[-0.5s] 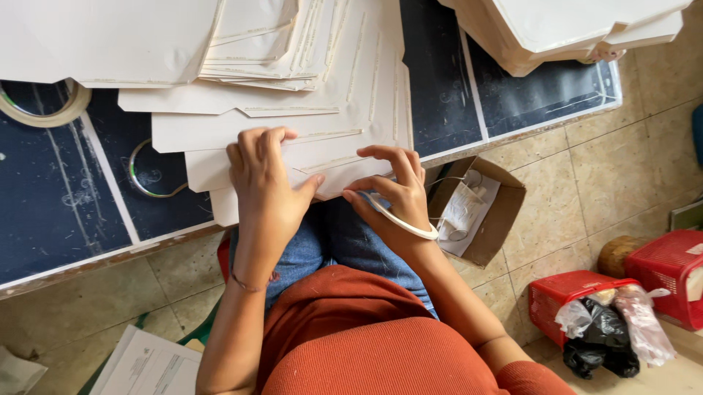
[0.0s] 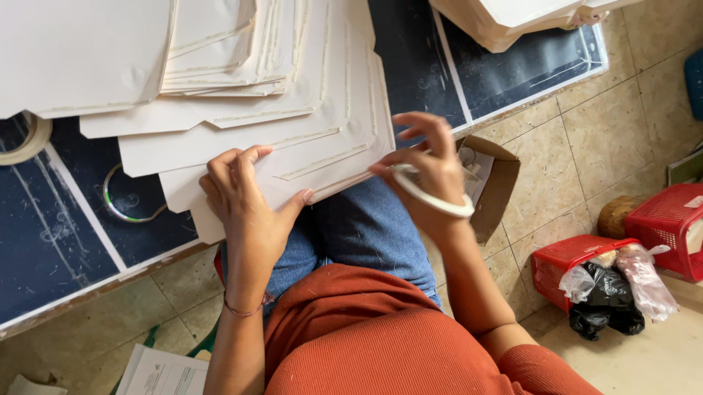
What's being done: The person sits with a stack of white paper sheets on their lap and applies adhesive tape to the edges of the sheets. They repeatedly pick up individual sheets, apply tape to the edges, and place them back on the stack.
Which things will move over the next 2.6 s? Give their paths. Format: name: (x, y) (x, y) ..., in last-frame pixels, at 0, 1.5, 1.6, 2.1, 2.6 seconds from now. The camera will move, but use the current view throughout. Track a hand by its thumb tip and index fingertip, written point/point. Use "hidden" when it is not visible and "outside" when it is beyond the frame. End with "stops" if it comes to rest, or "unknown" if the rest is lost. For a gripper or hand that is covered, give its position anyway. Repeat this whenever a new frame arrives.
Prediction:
thin white tape roll: (432, 192) (431, 201) (413, 205) (374, 211) (445, 177)
left hand: (310, 197)/(267, 152) (350, 145)/(321, 105) (335, 153)/(309, 110) (308, 199)/(261, 140) (349, 181)/(304, 111)
right hand: (371, 163)/(379, 162) (377, 170)/(381, 165) (358, 178)/(361, 177) (318, 191)/(325, 194) (390, 152)/(405, 154)

